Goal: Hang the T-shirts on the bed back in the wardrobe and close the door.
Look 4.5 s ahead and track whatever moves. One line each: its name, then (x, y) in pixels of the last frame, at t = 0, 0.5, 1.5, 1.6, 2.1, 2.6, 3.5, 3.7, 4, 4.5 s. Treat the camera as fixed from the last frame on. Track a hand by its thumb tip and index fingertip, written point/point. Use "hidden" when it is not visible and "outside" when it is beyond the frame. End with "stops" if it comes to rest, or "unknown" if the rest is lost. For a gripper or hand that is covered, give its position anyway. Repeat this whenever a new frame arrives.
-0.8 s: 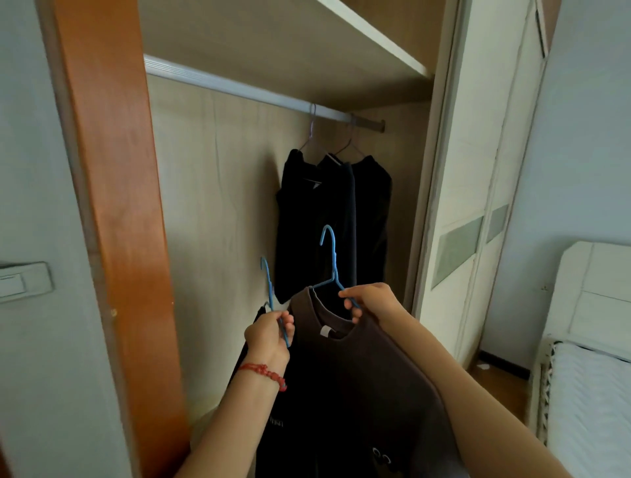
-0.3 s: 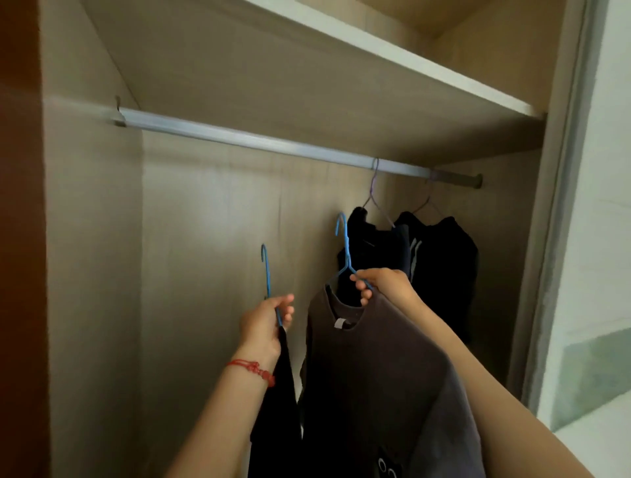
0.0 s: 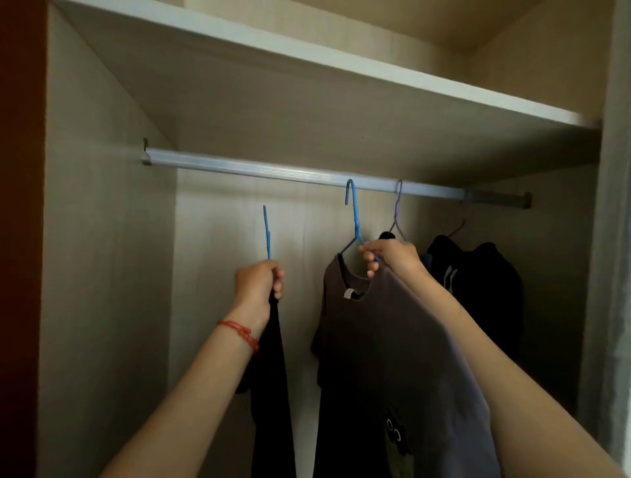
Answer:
gray-brown cat T-shirt on blue hanger: (394, 384) (360, 318) (303, 316) (302, 318) (322, 324) (331, 330) (300, 336) (301, 337) (307, 341) (340, 342)
black T-shirt on blue hanger: (270, 389) (248, 308) (205, 304) (200, 306) (196, 312) (218, 297) stops
navy garment on purple hanger: (426, 264) (426, 264) (426, 264) (426, 264) (426, 264) (426, 264) (407, 321) (400, 323) (396, 329) (420, 339)
left hand: (276, 267)/(278, 272) (257, 191)/(255, 194) (212, 206)/(211, 209) (208, 207)/(210, 210) (207, 206)/(209, 216) (296, 194)/(283, 202) (312, 229)/(308, 232) (312, 228)/(310, 233) (317, 230)/(315, 237) (338, 229)/(339, 243)
right hand: (361, 249)/(362, 253) (344, 203)/(342, 204) (304, 225)/(303, 228) (304, 225)/(302, 228) (327, 229)/(323, 230) (347, 215)/(349, 227) (405, 249)/(405, 249) (404, 248)/(404, 245) (408, 250)/(409, 253) (471, 229)/(461, 226)

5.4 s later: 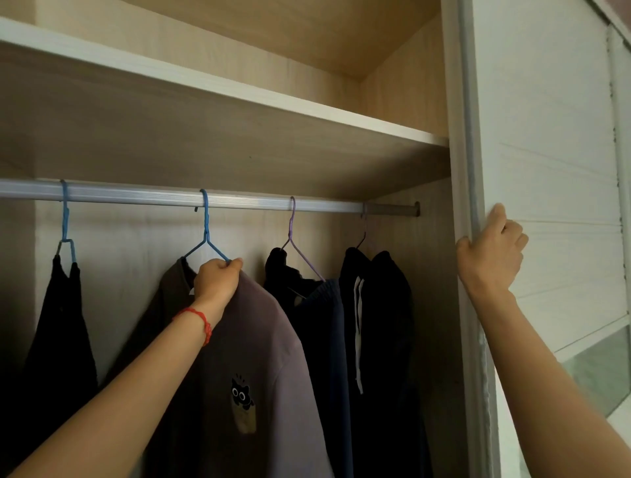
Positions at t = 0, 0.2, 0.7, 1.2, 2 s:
gray-brown cat T-shirt on blue hanger: (242, 384) (240, 386) (221, 413) outside hidden
white sliding wardrobe door: (552, 237) (564, 233) (531, 262) hidden hidden
left hand: (238, 256)/(239, 273) (240, 262)/(236, 267) (223, 273)/(220, 268) outside unknown
right hand: (470, 240)/(498, 209) (469, 242)/(495, 211) (412, 244)/(443, 208) (217, 241)/(273, 193) outside

